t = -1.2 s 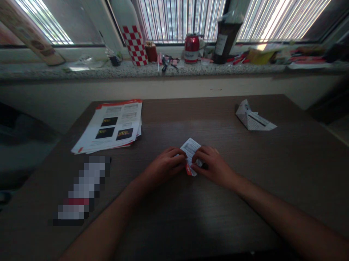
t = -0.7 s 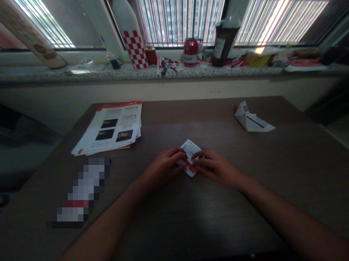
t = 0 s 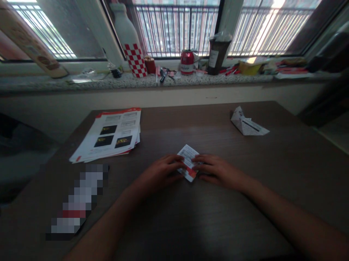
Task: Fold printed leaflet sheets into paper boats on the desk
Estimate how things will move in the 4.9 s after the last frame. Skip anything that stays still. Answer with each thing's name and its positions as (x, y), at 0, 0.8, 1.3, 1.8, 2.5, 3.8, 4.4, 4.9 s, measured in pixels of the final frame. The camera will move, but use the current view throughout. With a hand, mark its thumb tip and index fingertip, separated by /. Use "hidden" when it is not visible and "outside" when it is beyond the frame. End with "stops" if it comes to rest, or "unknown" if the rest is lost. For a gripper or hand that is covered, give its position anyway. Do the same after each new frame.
folded red and white leaflet: (189, 162) (189, 159) (194, 159) (192, 159) (192, 164) (190, 170) stops
left hand: (181, 176)/(188, 170) (182, 171)/(187, 166) (177, 161)/(180, 159) (178, 160)/(179, 157) (178, 163)/(180, 158) (184, 159)/(185, 157) stops
right hand: (201, 178)/(193, 171) (201, 170)/(192, 166) (206, 164)/(199, 154) (206, 156)/(203, 151) (203, 159)/(198, 155) (197, 167)/(187, 155) (198, 168)/(185, 159) (198, 169)/(186, 159)

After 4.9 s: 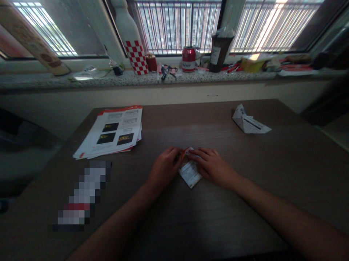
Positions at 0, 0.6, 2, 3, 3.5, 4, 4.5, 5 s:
left hand: (183, 155)/(186, 154) (187, 159)/(189, 156) (181, 161)/(180, 151) (181, 156)/(179, 155) (183, 155)/(180, 155) (182, 154)/(180, 154) (182, 154)/(177, 159) (181, 154)/(178, 158)
right hand: (199, 167)/(186, 157) (197, 166)/(190, 156) (200, 164)/(197, 153) (205, 155)/(201, 150) (205, 156)/(201, 152) (204, 155)/(203, 154) (204, 156)/(203, 155) (202, 159)/(203, 160)

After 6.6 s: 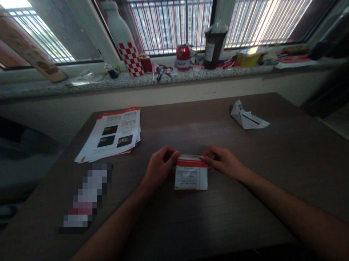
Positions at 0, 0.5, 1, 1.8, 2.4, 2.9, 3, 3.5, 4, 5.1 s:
folded red and white leaflet: (191, 173) (192, 165) (192, 169) (192, 166) (194, 162) (199, 155) (199, 155) (198, 156) (197, 153) (193, 151)
left hand: (179, 152)/(177, 157) (182, 156)/(181, 158) (183, 157)/(181, 161) (183, 159)/(181, 162) (182, 158)/(182, 159) (181, 164)/(188, 160) (181, 167)/(188, 162) (178, 172)/(185, 161) (189, 177)/(191, 159) (195, 181)/(199, 163)
right hand: (202, 160)/(203, 160) (204, 155)/(205, 157) (202, 158)/(203, 159) (204, 158)/(205, 160) (204, 155)/(205, 158) (210, 149)/(210, 151) (209, 149)/(210, 151) (208, 149)/(206, 148) (208, 147)/(204, 145) (201, 160)/(195, 145)

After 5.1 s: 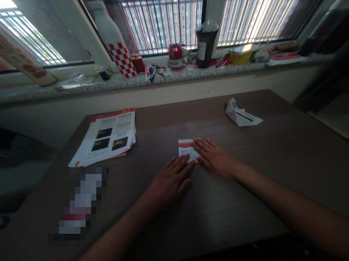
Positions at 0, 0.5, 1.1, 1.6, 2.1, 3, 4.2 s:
folded red and white leaflet: (189, 151) (190, 151) (190, 151) (185, 152) (188, 160) (189, 161) (187, 158)
left hand: (192, 181)/(196, 162) (192, 180)/(196, 163) (192, 182)/(195, 163) (184, 169)/(186, 154) (186, 171)/(189, 159) (183, 165)/(183, 149) (182, 177)/(182, 154)
right hand: (197, 159)/(191, 144) (197, 159)/(190, 145) (194, 161)/(189, 144) (199, 157)/(191, 147) (199, 157)/(191, 147) (192, 175)/(188, 149) (198, 168)/(190, 156)

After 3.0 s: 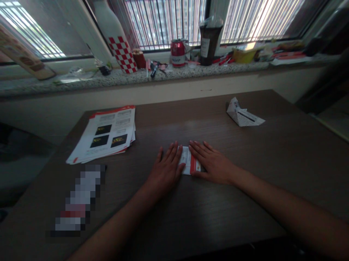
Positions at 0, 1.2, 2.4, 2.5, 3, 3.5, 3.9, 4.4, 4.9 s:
folded red and white leaflet: (188, 160) (186, 157) (189, 160) (190, 161) (191, 164) (191, 164) (190, 164) (192, 171) (193, 173)
left hand: (182, 164)/(182, 148) (181, 176)/(182, 153) (183, 169)/(189, 166) (185, 170)/(189, 167) (179, 166)/(178, 165) (179, 162)/(176, 164) (178, 161)/(177, 162) (179, 163)/(180, 162) (185, 166)/(183, 161)
right hand: (191, 175)/(187, 148) (198, 168)/(189, 155) (199, 162)/(193, 158) (200, 162)/(195, 161) (199, 157)/(199, 160) (196, 152)/(195, 154) (196, 155)/(195, 154) (192, 159)/(189, 149) (192, 161)/(194, 156)

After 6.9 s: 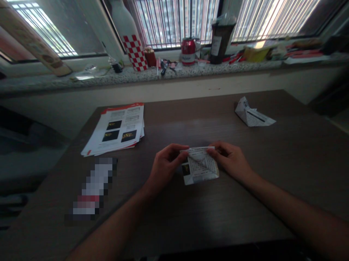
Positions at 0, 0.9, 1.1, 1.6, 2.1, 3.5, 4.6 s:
left hand: (187, 153)/(187, 150) (183, 152)/(184, 151) (186, 153)/(185, 150) (186, 152)/(184, 153) (191, 157)/(191, 153) (186, 150)/(186, 154) (181, 154)/(181, 155)
right hand: (207, 149)/(207, 152) (209, 148)/(208, 151) (209, 149)/(208, 152) (207, 150)/(206, 152) (205, 153)/(204, 155) (206, 151)/(204, 154) (202, 163)/(196, 152)

